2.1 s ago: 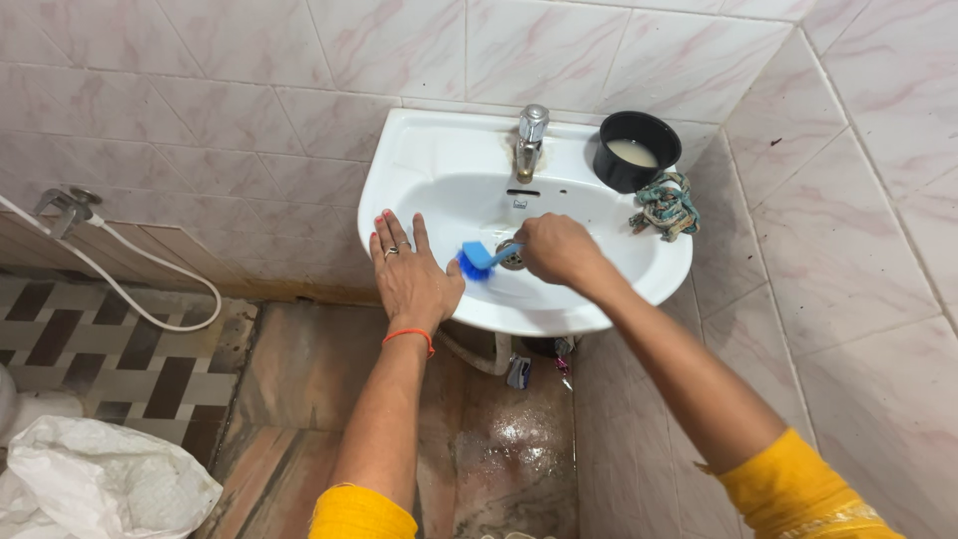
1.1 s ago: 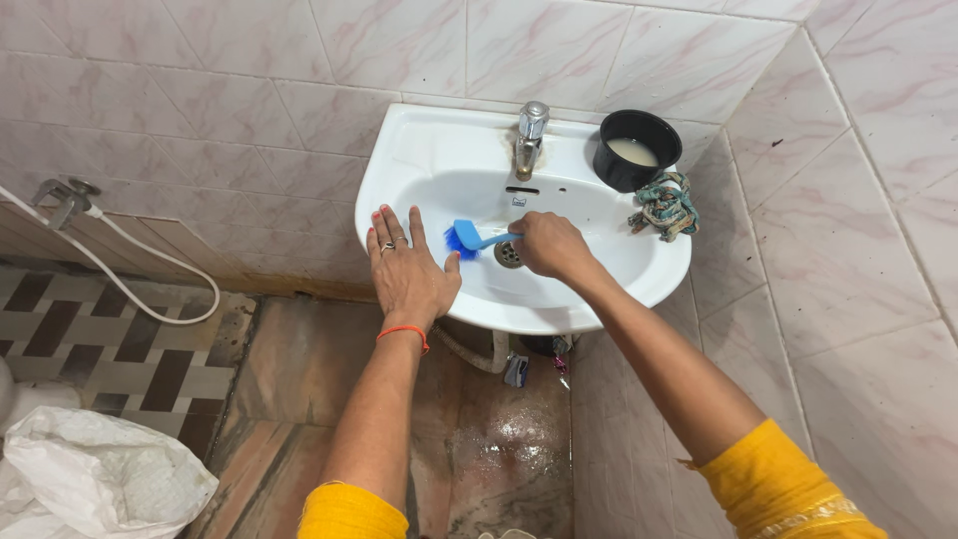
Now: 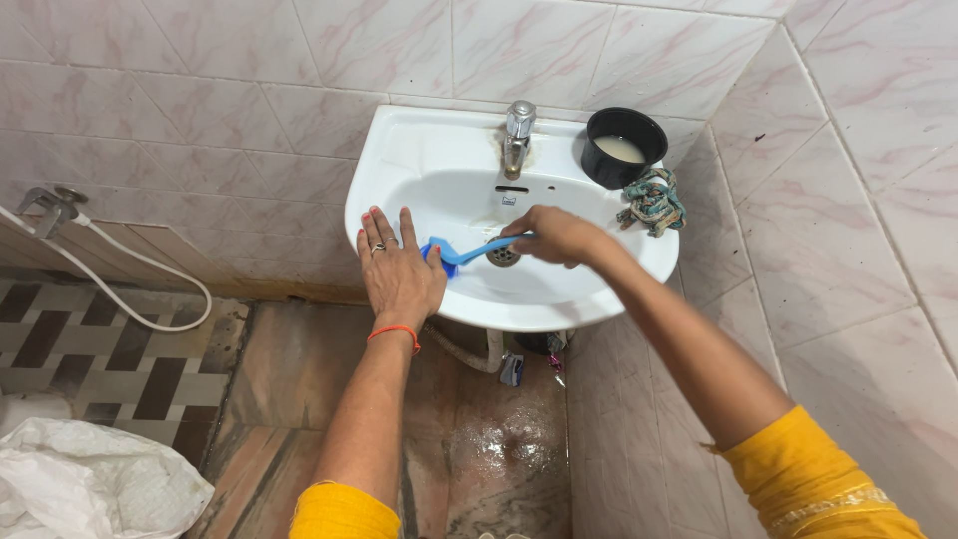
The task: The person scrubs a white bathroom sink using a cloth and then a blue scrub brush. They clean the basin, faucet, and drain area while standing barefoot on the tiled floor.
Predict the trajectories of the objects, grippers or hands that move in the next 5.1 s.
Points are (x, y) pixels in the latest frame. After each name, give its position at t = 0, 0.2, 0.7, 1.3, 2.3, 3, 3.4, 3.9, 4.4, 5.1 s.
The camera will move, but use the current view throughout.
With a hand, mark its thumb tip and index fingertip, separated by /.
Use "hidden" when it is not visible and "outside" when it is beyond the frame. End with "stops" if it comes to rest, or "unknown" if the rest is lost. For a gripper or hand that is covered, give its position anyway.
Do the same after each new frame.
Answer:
blue scrub brush: (455, 258) (459, 263) (481, 270) (503, 263) (491, 247) (511, 249) (520, 251) (546, 258) (659, 125) (646, 134)
right hand: (517, 249)/(503, 236) (521, 249)/(508, 236) (529, 248)/(516, 244) (541, 241)/(530, 241) (532, 243)/(527, 245) (548, 247)/(548, 257) (554, 246)/(553, 256) (595, 252)/(582, 237) (716, 134)/(718, 120) (720, 137)/(718, 111)

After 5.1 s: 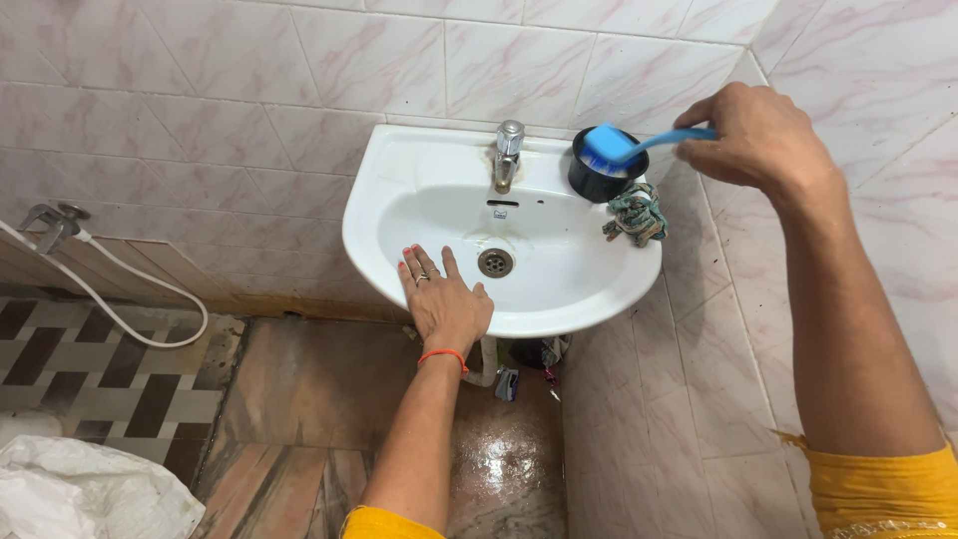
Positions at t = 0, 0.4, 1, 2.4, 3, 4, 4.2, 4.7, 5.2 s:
blue scrub brush: (623, 150) (527, 289) (501, 282) (525, 287) (486, 271) (528, 280) (522, 284) (535, 273) (531, 281)
right hand: (690, 152)/(688, 128) (584, 240)/(578, 232) (536, 252)/(532, 242) (552, 245)/(549, 240) (520, 252)/(512, 246) (550, 249)/(558, 251) (553, 251)/(546, 245) (553, 243)/(556, 247) (559, 250)/(560, 252)

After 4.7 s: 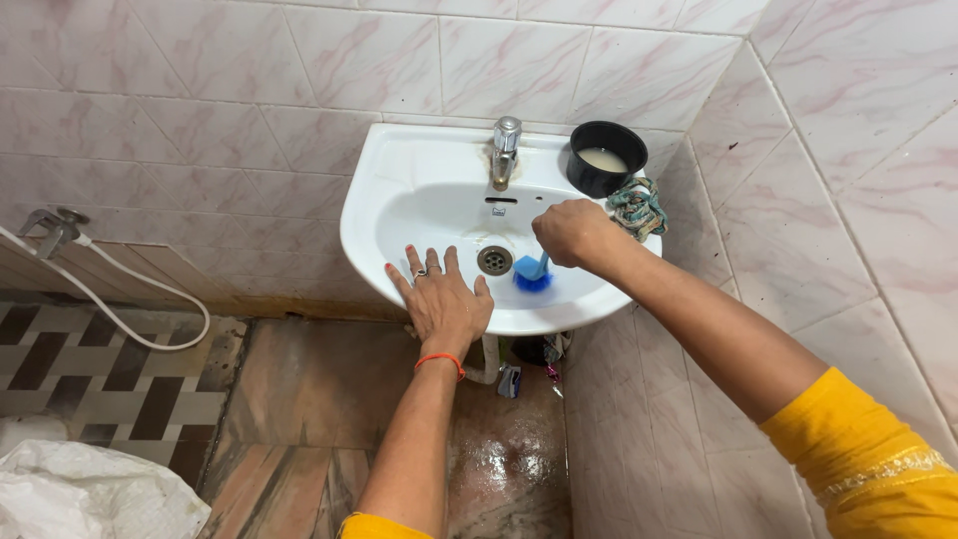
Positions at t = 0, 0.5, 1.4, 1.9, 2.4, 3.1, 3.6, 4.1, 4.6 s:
blue scrub brush: (534, 271) (531, 279) (582, 269) (543, 266) (545, 254) (553, 254) (624, 130) (609, 156) (607, 235)
left hand: (481, 285)/(446, 250) (479, 287)/(446, 251) (536, 298)/(495, 263) (534, 295)/(496, 258) (536, 296)/(495, 256) (545, 299)/(495, 256) (542, 299)/(493, 256) (542, 298)/(495, 256) (530, 293)/(495, 256)
right hand: (552, 240)/(555, 244) (559, 247)/(560, 250) (593, 227)/(590, 230) (571, 240)/(571, 243) (569, 234)/(569, 239) (579, 232)/(576, 234) (688, 112)/(687, 95) (653, 149)/(651, 142) (660, 192)/(652, 180)

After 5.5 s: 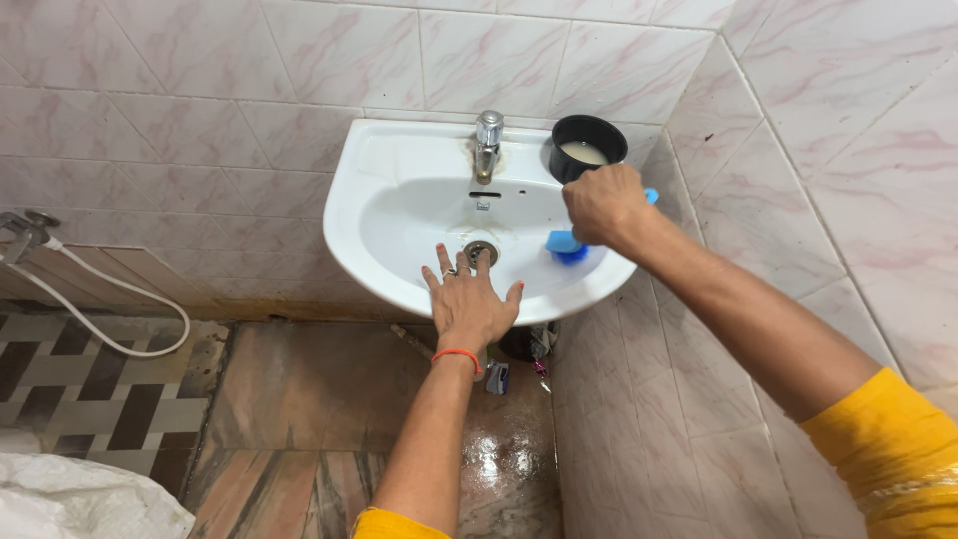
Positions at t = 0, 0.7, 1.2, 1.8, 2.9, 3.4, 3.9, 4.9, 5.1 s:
blue scrub brush: (569, 244) (538, 262) (568, 245) (545, 246) (568, 240) (547, 255) (526, 274) (530, 265) (559, 239)
left hand: (517, 287)/(481, 251) (517, 286)/(480, 250) (514, 284)/(481, 250) (514, 287)/(480, 250) (511, 285)/(478, 245) (508, 284)/(477, 231) (511, 290)/(483, 240) (506, 283)/(483, 252) (507, 288)/(482, 254)
right hand: (592, 213)/(589, 215) (554, 228)/(555, 217) (584, 212)/(583, 209) (569, 221)/(575, 218) (589, 215)/(591, 214) (562, 220)/(566, 216) (556, 223)/(574, 226) (555, 225)/(572, 228) (599, 196)/(591, 192)

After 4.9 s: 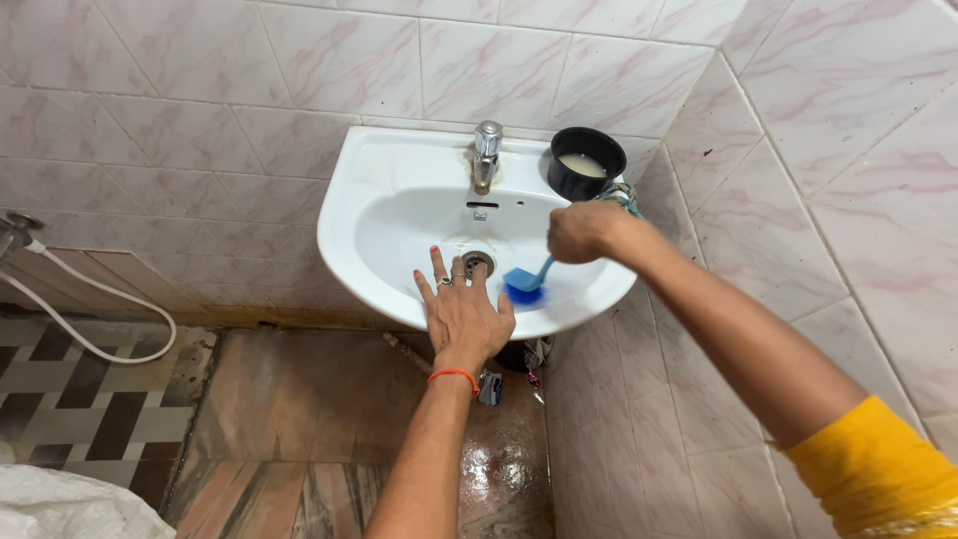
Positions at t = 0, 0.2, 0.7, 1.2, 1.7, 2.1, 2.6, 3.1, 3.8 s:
blue scrub brush: (528, 281) (558, 256) (601, 152) (612, 130) (619, 263) (609, 288) (599, 283) (557, 292) (518, 292)
left hand: (503, 300)/(481, 267) (505, 304)/(480, 269) (503, 303)/(478, 269) (501, 301)/(479, 273) (504, 297)/(479, 266) (458, 292)/(424, 260) (456, 276)/(433, 255) stops
right hand: (554, 242)/(571, 245) (599, 215)/(590, 210) (656, 138)/(643, 129) (685, 136)/(693, 122) (688, 252)/(672, 235) (681, 259)/(670, 246) (659, 252)/(644, 241) (627, 265)/(607, 250) (587, 265)/(567, 251)

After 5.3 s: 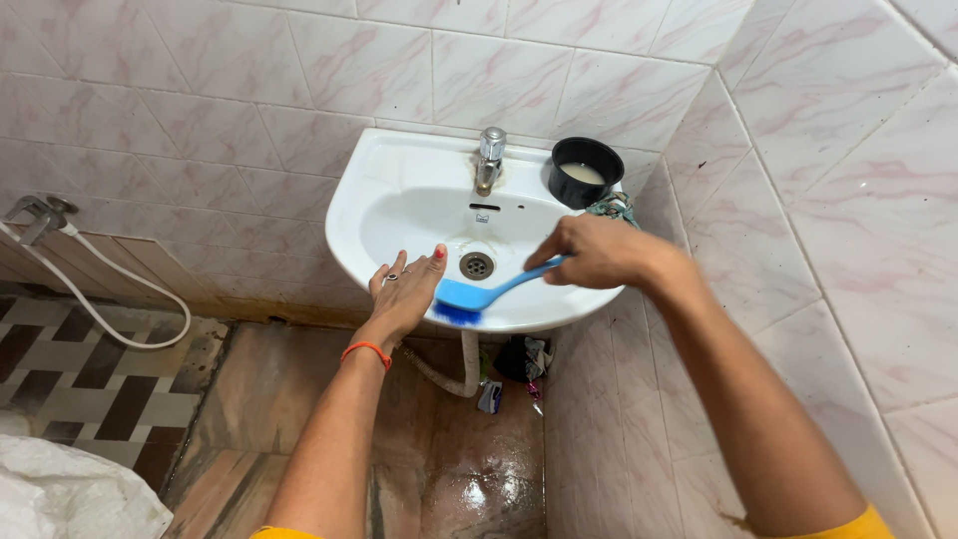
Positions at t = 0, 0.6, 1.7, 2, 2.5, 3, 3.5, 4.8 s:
blue scrub brush: (482, 296) (550, 293) (532, 298) (614, 277) (606, 283) (600, 252) (555, 266) (554, 274)
left hand: (444, 255)/(436, 257) (454, 263)/(450, 262) (471, 294)/(448, 283) (477, 290)/(449, 269) (517, 309)/(476, 272) (510, 306)/(468, 265) (502, 292)/(470, 249) (491, 292)/(471, 256)
right hand: (557, 283)/(535, 266) (615, 268)/(588, 254) (616, 282)/(584, 264) (687, 262)/(660, 250) (686, 265)/(657, 257) (674, 245)/(637, 239) (588, 247)/(597, 246) (571, 237)/(586, 240)

